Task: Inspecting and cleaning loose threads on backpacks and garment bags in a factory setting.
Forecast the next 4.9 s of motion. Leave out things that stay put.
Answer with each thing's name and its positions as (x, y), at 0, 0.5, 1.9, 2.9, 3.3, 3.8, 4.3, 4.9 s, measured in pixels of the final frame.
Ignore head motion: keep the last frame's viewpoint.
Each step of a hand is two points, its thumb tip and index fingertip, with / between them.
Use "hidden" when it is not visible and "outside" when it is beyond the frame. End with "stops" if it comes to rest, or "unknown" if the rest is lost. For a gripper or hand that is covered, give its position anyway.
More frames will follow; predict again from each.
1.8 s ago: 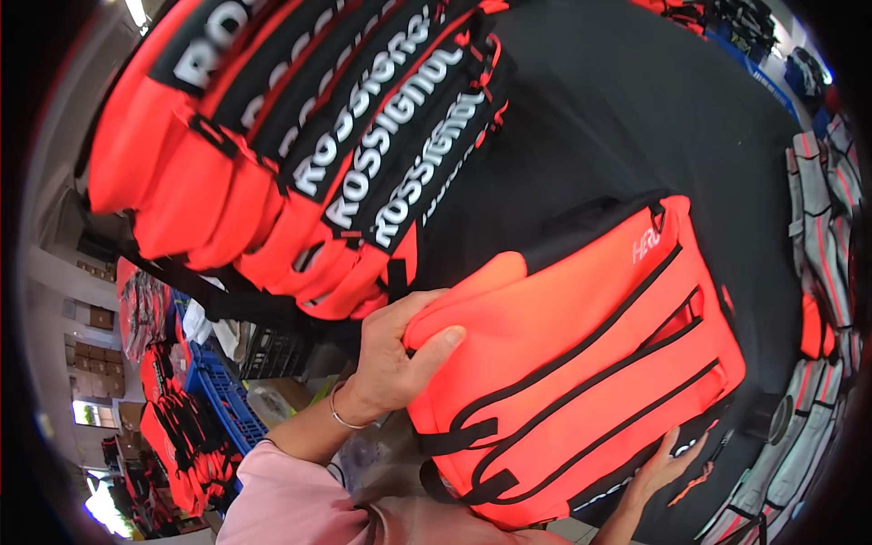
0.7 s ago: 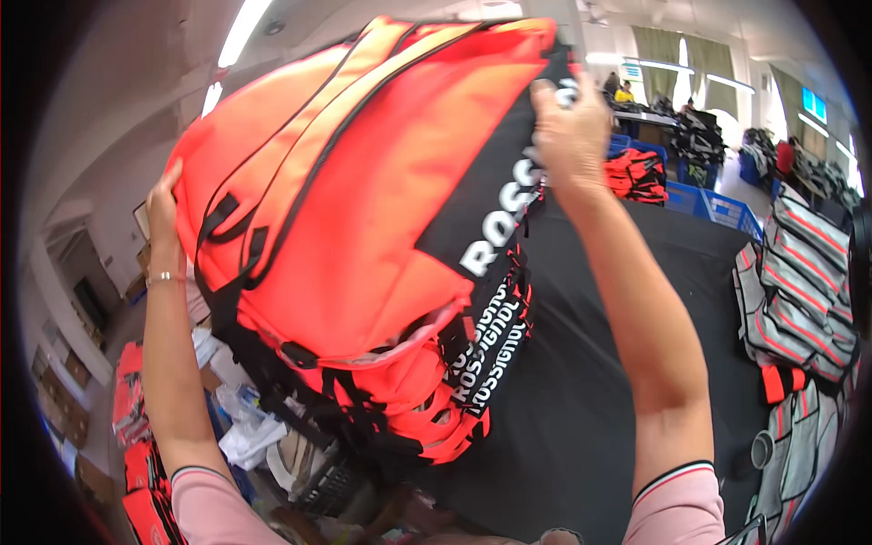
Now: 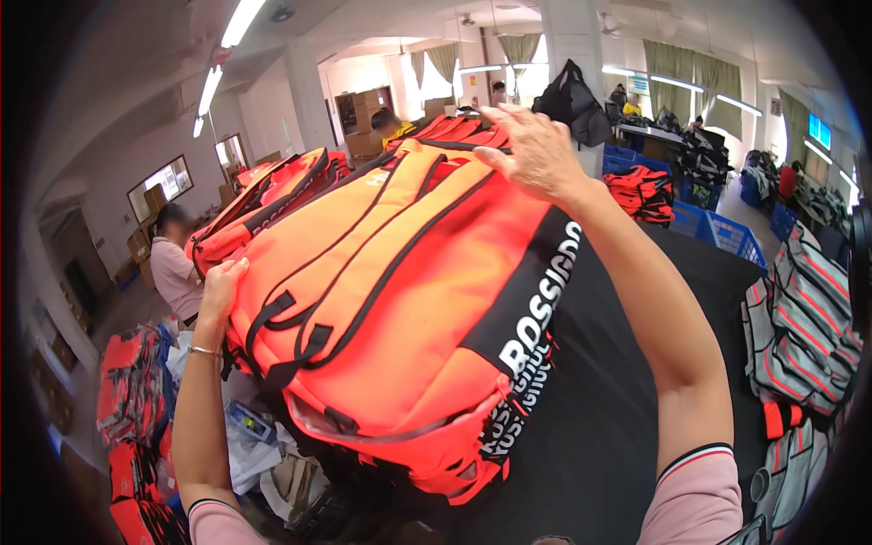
neon red Rossignol backpack: (402, 286) (395, 307) (427, 301) stops
left hand: (242, 263)/(248, 261) (256, 290)/(261, 259) (208, 409)/(224, 412) unknown
right hand: (480, 151)/(494, 108) (414, 194)/(412, 173) (490, 321)/(472, 296) (342, 392)/(322, 365) (389, 386)/(361, 392) (404, 400)/(363, 414) (574, 391)/(569, 373) unknown

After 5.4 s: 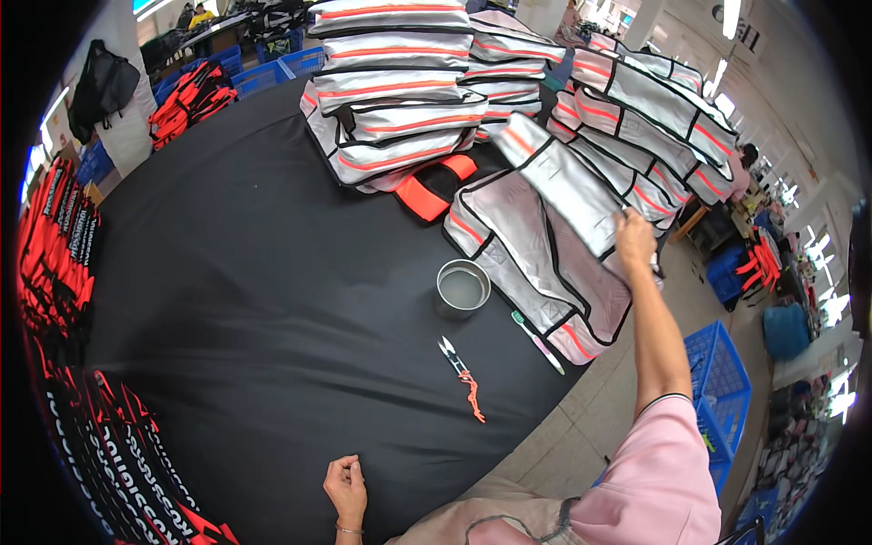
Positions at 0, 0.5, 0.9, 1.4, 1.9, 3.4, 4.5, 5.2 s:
pink and grey inside-out bag: (579, 198) (617, 86) (217, 394) (247, 379) (264, 373) (384, 495) (344, 478) (350, 478)
thread snips with orange cord: (455, 361) (455, 361) (455, 361) (455, 361) (455, 361) (553, 414) (548, 371) outside
left hand: (355, 463)/(355, 460) (341, 456)/(341, 450) (224, 492)/(212, 453) (262, 454)/(251, 450) (257, 460)/(256, 462) outside/(282, 534) outside outside/(353, 537)
right hand: (617, 216)/(624, 215) (696, 126)/(707, 119) (301, 412)/(284, 388) (395, 406)/(381, 403) (542, 341)/(547, 329) (549, 387)/(540, 380) (544, 332)/(537, 327) outside/(381, 543)

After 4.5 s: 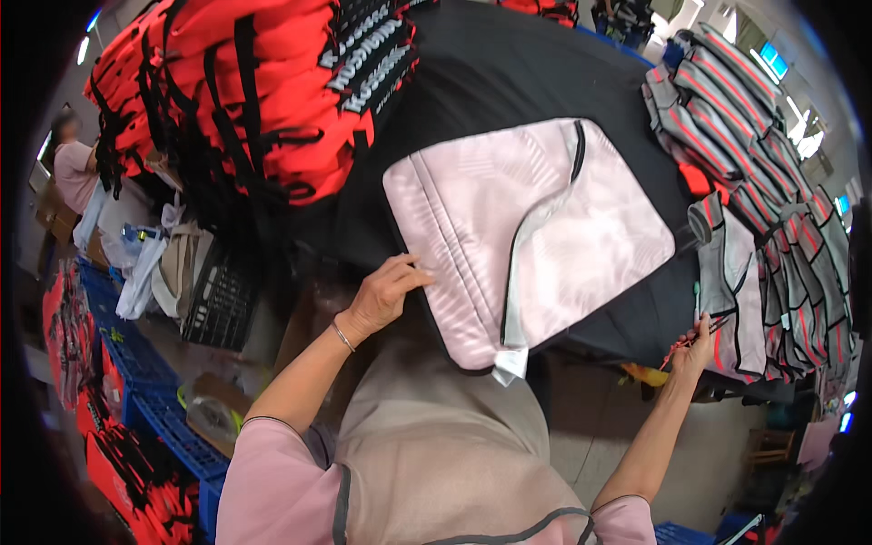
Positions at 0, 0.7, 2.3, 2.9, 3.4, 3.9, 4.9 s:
pink and grey inside-out bag: (525, 234) (519, 245) (523, 187) (520, 204) (525, 199) stops
thread snips with orange cord: (698, 335) (491, 309) (521, 220) (508, 204) (536, 171) (522, 188) (545, 219)
left hand: (405, 280)/(427, 277) (423, 296)/(433, 295) (510, 271)/(507, 261) (489, 281)/(487, 280) (502, 266)/(482, 271) (510, 311)/(475, 267) (533, 298)/(513, 280)
right hand: (709, 314)/(705, 310) (465, 326)/(480, 304) (533, 244)/(531, 221) (521, 235)/(525, 220) (546, 213)/(545, 198) (529, 214)/(528, 199) (536, 228)/(550, 219)

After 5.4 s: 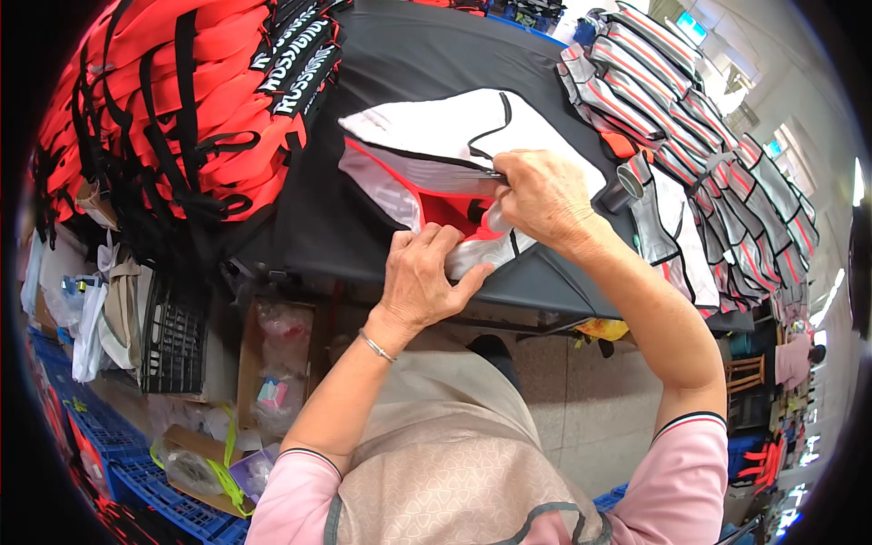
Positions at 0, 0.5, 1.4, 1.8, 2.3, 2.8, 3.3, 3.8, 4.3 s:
pink and grey inside-out bag: (463, 174) (462, 196) (471, 202) (464, 230) (477, 236) stops
thread snips with orange cord: (490, 172) (547, 124) (635, 213) (508, 319) (448, 274) (445, 276) (453, 274) (461, 246) (432, 272)
left hand: (483, 264)/(459, 253) (464, 306)/(446, 321) (376, 227)/(383, 227) (381, 229)/(377, 221) (410, 283)/(414, 268) (413, 287)/(418, 272) (411, 289)/(419, 275) (396, 279)/(408, 268) (395, 281)/(401, 268)
right hand: (496, 193)/(501, 186) (535, 134)/(548, 137) (609, 229)/(619, 223) (488, 345)/(483, 311) (455, 285)/(465, 265) (453, 286)/(460, 269) (459, 282)/(468, 271) (440, 253)/(451, 242) (439, 282)/(446, 266)

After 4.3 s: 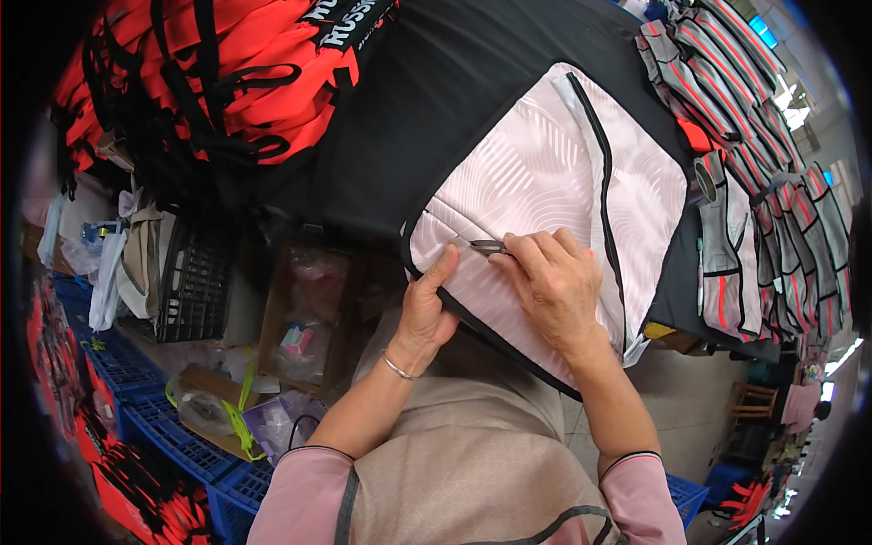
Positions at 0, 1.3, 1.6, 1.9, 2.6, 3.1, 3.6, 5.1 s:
pink and grey inside-out bag: (552, 211) (540, 223) (539, 226) (535, 226) (540, 223) (540, 225) (540, 224) (532, 215)
thread snips with orange cord: (496, 248) (519, 276) (532, 280) (529, 271) (568, 269) (549, 319) (561, 322) (552, 329)
left hand: (450, 249)/(458, 233) (482, 273)/(477, 253) (480, 271)/(475, 255) (474, 269)/(472, 255) (519, 311)/(512, 298) (523, 308)/(513, 285) (525, 310)/(511, 284) (531, 324)/(522, 296)
right hand: (502, 260)/(514, 245) (525, 288)/(543, 275) (532, 290)/(550, 279) (528, 289)/(552, 271) (573, 273)/(576, 270) (557, 331)/(579, 323) (562, 332)/(584, 326) (559, 337)/(580, 330)

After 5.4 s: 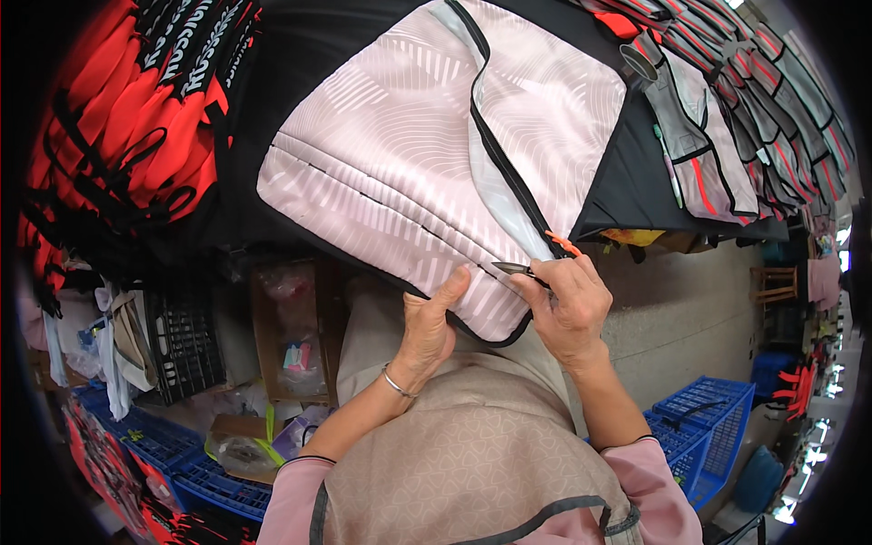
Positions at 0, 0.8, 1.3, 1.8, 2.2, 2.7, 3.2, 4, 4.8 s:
pink and grey inside-out bag: (447, 158) (445, 153) (420, 151) (429, 158) (435, 168) (424, 170) (411, 177) stops
thread snips with orange cord: (520, 271) (494, 219) (604, 186) (615, 188) (602, 153) (589, 141) (646, 127) stops
green and white toothbrush: (669, 165) (669, 165) (669, 165) (669, 165) (669, 165) (669, 165) (661, 150) (655, 76) (671, 86)
left hand: (464, 273)/(452, 246) (426, 264)/(430, 247) (365, 261)/(372, 248) (392, 266)/(404, 267) (400, 284)/(386, 252) (312, 214)/(282, 157) (287, 240)/(267, 198) (263, 206)/(252, 170) (321, 80)/(333, 49)
right hand: (510, 279)/(532, 267) (476, 238)/(507, 195) (591, 182)/(593, 179) (605, 175)/(599, 181) (570, 146)/(592, 141) (575, 131)/(587, 129) (658, 176)/(664, 174) (656, 78)/(656, 82) (672, 104)/(672, 99)

